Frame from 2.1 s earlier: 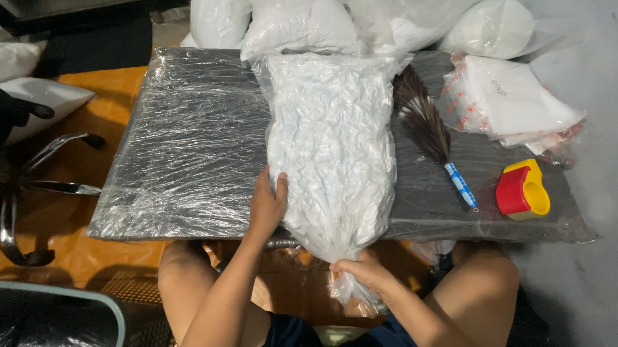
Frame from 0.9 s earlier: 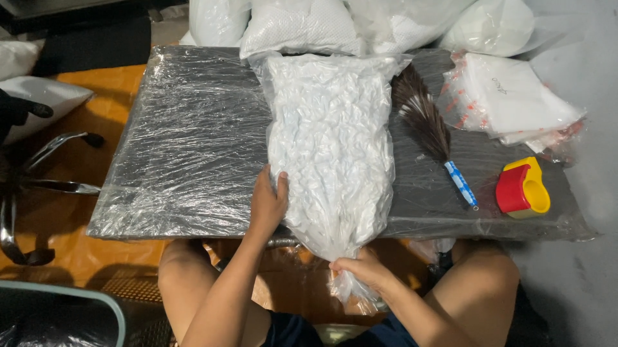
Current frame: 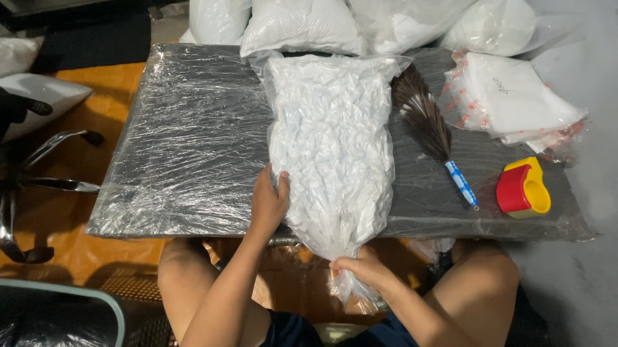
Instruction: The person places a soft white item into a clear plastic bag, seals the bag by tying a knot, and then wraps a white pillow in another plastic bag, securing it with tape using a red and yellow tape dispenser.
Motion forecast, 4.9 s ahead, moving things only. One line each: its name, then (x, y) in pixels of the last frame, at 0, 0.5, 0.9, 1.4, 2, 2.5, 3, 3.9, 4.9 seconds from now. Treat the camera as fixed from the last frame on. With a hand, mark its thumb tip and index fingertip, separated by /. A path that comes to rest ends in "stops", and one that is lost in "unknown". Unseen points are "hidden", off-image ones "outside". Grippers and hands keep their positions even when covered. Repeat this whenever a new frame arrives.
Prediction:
white pillow in clear plastic bag: (331, 151) (332, 151) (333, 151) (333, 153) (333, 153) (337, 158) (333, 162) (337, 168) (334, 154)
vacuum hose with white nozzle: (284, 241) (284, 241) (285, 240) (286, 241) (281, 241) (333, 259) (381, 276) (385, 281) hidden
left hand: (284, 175)/(269, 167) (285, 175)/(271, 167) (286, 176)/(270, 167) (286, 177)/(272, 167) (288, 157)/(265, 150) (303, 84)/(275, 82) (311, 79)/(292, 101) (399, 109)/(399, 86) (322, 184)/(308, 151)
right hand: (336, 264)/(332, 265) (336, 264)/(332, 264) (337, 264)/(333, 262) (338, 264)/(333, 260) (336, 265)/(333, 265) (341, 272)/(331, 262) (325, 291)/(333, 261) (327, 291)/(330, 269) (338, 271)/(337, 260)

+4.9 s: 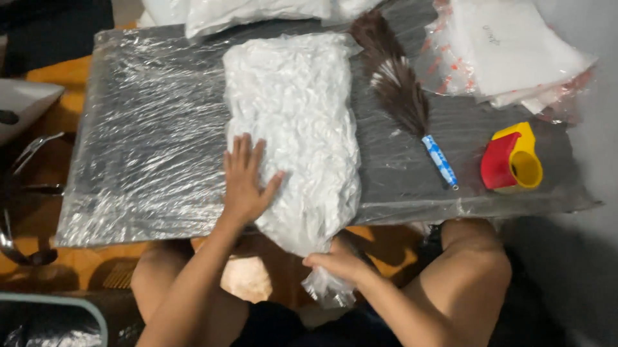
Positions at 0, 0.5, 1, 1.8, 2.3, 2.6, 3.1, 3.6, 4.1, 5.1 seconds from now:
white pillow in clear plastic bag: (293, 138) (296, 137) (292, 137) (293, 135) (294, 121) stops
left hand: (281, 175)/(260, 140) (282, 164)/(267, 139) (276, 162)/(265, 138) (265, 152)/(241, 132) (280, 168)/(254, 164) (270, 160)/(247, 161) (290, 173)/(240, 158) (288, 172)/(244, 157) stops
right hand: (311, 261)/(313, 246) (307, 257)/(319, 243) (309, 255)/(314, 249) (311, 251)/(316, 246) (314, 240)/(319, 242) stops

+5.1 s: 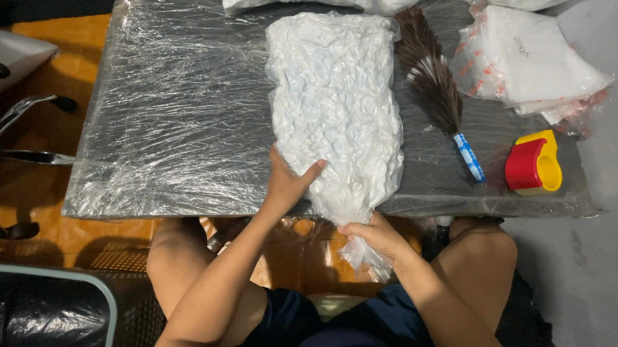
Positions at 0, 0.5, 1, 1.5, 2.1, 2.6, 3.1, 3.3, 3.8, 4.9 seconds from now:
white pillow in clear plastic bag: (335, 114) (335, 114) (335, 114) (334, 114) (334, 114) (335, 112) (339, 117) (340, 116) (336, 121) (328, 102)
vacuum hose with white nozzle: hidden hidden hidden hidden hidden hidden (370, 280) (368, 290) (362, 283) (355, 262)
right hand: (341, 231)/(346, 231) (340, 230)/(345, 230) (340, 230)/(344, 229) (340, 230)/(344, 228) (340, 231)/(344, 230) (340, 230)/(343, 229) (342, 229)/(343, 223) (342, 220)/(335, 218) (334, 211)/(339, 227) (330, 169)/(328, 173)

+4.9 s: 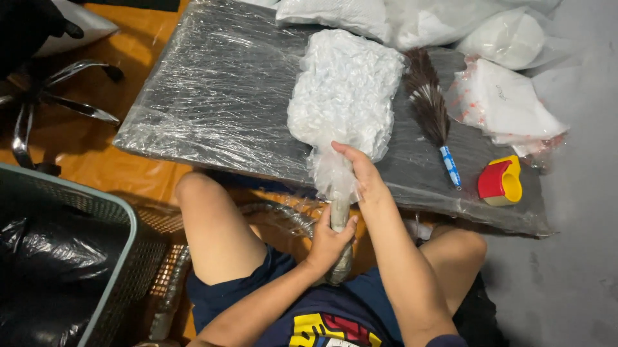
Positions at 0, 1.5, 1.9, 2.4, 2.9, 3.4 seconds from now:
white pillow in clear plastic bag: (345, 94) (345, 93) (344, 93) (365, 75) (363, 95) (357, 95)
vacuum hose with white nozzle: (339, 227) (337, 230) (338, 231) (350, 233) (317, 229) (328, 238)
left hand: (357, 218)/(348, 211) (353, 244)/(345, 237) (352, 247)/(343, 240) (357, 269)/(347, 250) (337, 246)/(325, 244) (343, 248)/(332, 253)
right hand: (335, 146)/(331, 155) (342, 142)/(335, 150) (346, 142)/(339, 150) (398, 112)/(388, 118) (371, 169)/(383, 162) (378, 167)/(389, 172)

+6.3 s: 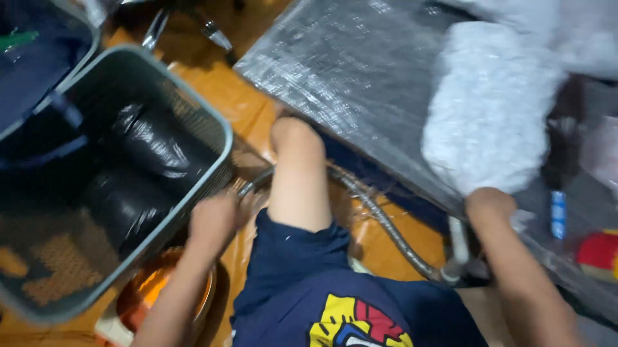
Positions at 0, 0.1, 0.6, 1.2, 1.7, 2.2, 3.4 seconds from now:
white pillow in clear plastic bag: (491, 109) (492, 114) (498, 114) (554, 46) (487, 116) (491, 123) (497, 101)
left hand: (251, 207)/(231, 216) (321, 158)/(311, 160) (464, 125)/(431, 130) (592, 105)/(569, 74) (502, 214)/(521, 189) (512, 194)/(525, 166) (523, 195)/(543, 158)
right hand: (481, 198)/(485, 205) (486, 201)/(485, 207) (496, 205)/(486, 210) (481, 187)/(472, 194) (438, 216)/(437, 222) (437, 218)/(433, 230) (468, 196)/(464, 202)

